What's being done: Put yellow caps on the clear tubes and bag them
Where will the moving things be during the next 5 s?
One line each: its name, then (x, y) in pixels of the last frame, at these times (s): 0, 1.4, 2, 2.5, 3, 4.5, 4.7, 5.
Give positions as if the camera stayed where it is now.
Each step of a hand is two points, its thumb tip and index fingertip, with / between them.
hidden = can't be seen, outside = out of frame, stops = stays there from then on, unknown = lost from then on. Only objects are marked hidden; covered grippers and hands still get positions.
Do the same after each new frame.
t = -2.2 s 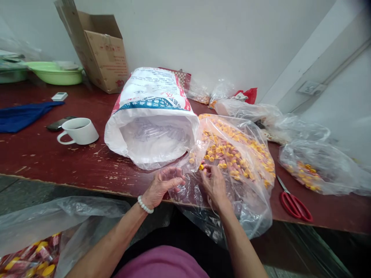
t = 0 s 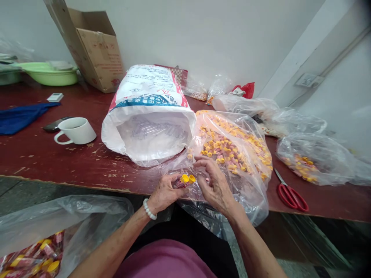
bunch of clear plastic tubes: (179, 184) (181, 182) (179, 184) (179, 188) (173, 192) hidden hidden hidden
yellow cap with pink insert: (184, 179) (184, 177) (173, 174) (172, 176) (171, 185) hidden hidden hidden
yellow cap with pink insert: (192, 179) (187, 178) (179, 177) (179, 179) hidden hidden hidden hidden
left hand: (190, 189)/(191, 182) (192, 189)/(187, 186) (190, 188)/(189, 179) (189, 190)/(190, 182) (185, 200)/(189, 186) (4, 272)/(5, 267) (12, 268)/(10, 260) (117, 176)/(119, 168)
right hand: (199, 181)/(189, 169) (195, 173)/(192, 162) (182, 199)/(188, 170) (180, 204)/(183, 175) (172, 204)/(168, 181) unknown

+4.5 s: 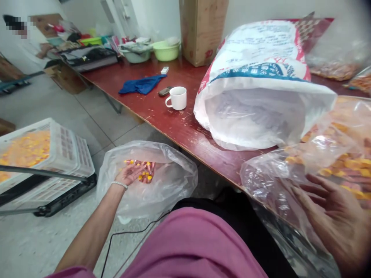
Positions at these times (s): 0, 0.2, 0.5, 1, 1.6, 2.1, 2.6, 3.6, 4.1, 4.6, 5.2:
clear plastic tube: hidden hidden hidden hidden hidden hidden (222, 137) (230, 145) (236, 165) (263, 182) (272, 194)
left hand: (138, 167)/(138, 166) (142, 168)/(141, 164) (206, 145)/(207, 139) (236, 119)/(239, 105) (242, 143)/(258, 134) (238, 139)/(246, 135) (218, 146)/(230, 137) (230, 152)/(227, 142) (249, 163)/(247, 161) (271, 188)/(267, 183) (276, 205)/(282, 206)

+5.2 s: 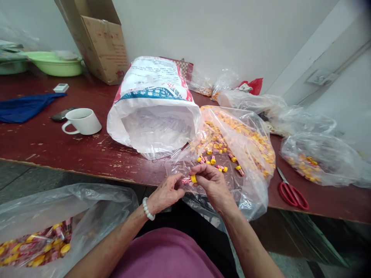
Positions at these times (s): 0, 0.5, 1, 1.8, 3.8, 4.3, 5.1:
clear plastic tube: (182, 182) (179, 185) (180, 185) (190, 179) hidden hidden (251, 161)
yellow cap with pink insert: (191, 179) (185, 181) (185, 180) (195, 172) hidden hidden (264, 164)
left hand: (185, 189)/(189, 187) (183, 191)/(189, 189) (185, 191)/(189, 182) (197, 186)/(194, 171) unknown
right hand: (193, 177)/(192, 172) (193, 174)/(190, 168) (191, 174)/(188, 168) (208, 181)/(203, 175) unknown

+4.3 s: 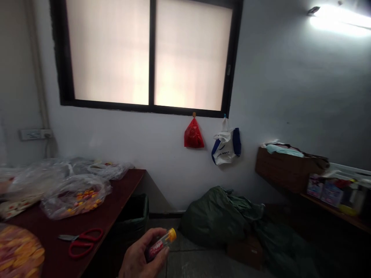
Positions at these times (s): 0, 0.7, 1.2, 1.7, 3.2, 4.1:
yellow cap with pink insert: (170, 236) outside hidden hidden hidden outside

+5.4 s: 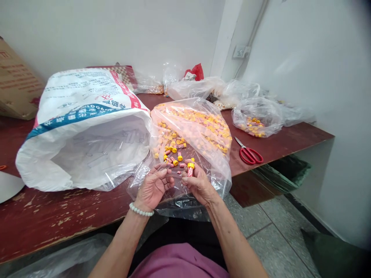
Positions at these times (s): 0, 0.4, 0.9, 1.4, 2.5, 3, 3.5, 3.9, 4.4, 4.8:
clear plastic tube: (162, 171) (162, 177) (156, 188) (166, 182) (168, 183) (155, 194) (147, 200) (139, 206) (137, 212) (139, 215)
yellow cap with pink insert: (191, 168) (190, 172) (193, 165) (180, 176) (182, 174) (227, 149) hidden hidden hidden hidden
yellow cap with pink insert: hidden hidden hidden (185, 164) (185, 164) (185, 164) (185, 164) (185, 164) (179, 169) (164, 185)
left hand: (167, 172)/(165, 165) (167, 176)/(166, 170) (159, 180)/(159, 178) (176, 177)/(177, 174) (175, 173)/(174, 177) (165, 185)/(163, 188) (144, 196)/(138, 213) (138, 185)/(149, 198) (131, 193)/(151, 205) (135, 196)/(146, 219)
right hand: (184, 179)/(186, 162) (179, 177)/(184, 165) (191, 168)/(195, 159) (180, 181)/(182, 170) (180, 181)/(182, 170) (228, 152)/(232, 146) (257, 112)/(254, 110) (188, 164)/(184, 162) (178, 173)/(179, 168) (153, 209)/(142, 207)

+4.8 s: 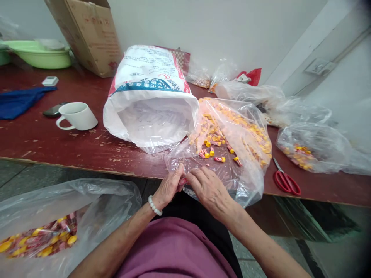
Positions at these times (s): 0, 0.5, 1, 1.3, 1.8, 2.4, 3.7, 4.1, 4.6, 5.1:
clear plastic tube: (181, 181) (177, 184) (145, 145) (149, 146) (172, 172) (178, 176) hidden hidden hidden hidden
yellow cap with pink insert: (201, 168) (179, 179) (150, 144) (155, 145) (176, 167) (180, 170) hidden hidden hidden hidden
clear plastic tube: hidden hidden (153, 149) (158, 148) (182, 173) (185, 178) hidden hidden hidden hidden
yellow cap with pink insert: hidden hidden hidden (219, 155) (191, 164) (188, 170) hidden hidden hidden hidden
left hand: (184, 166)/(185, 187) (182, 167)/(182, 183) (150, 148)/(156, 143) (152, 146)/(160, 145) (187, 177)/(189, 172) (191, 178)/(192, 178) unknown
right hand: (193, 182)/(184, 177) (187, 192)/(181, 170) (220, 160)/(216, 158) (218, 157)/(218, 156) (195, 168)/(193, 157) (180, 188)/(187, 169) (210, 158)/(209, 153) (208, 154)/(205, 151) (218, 154)/(214, 151) (223, 151)/(222, 150)

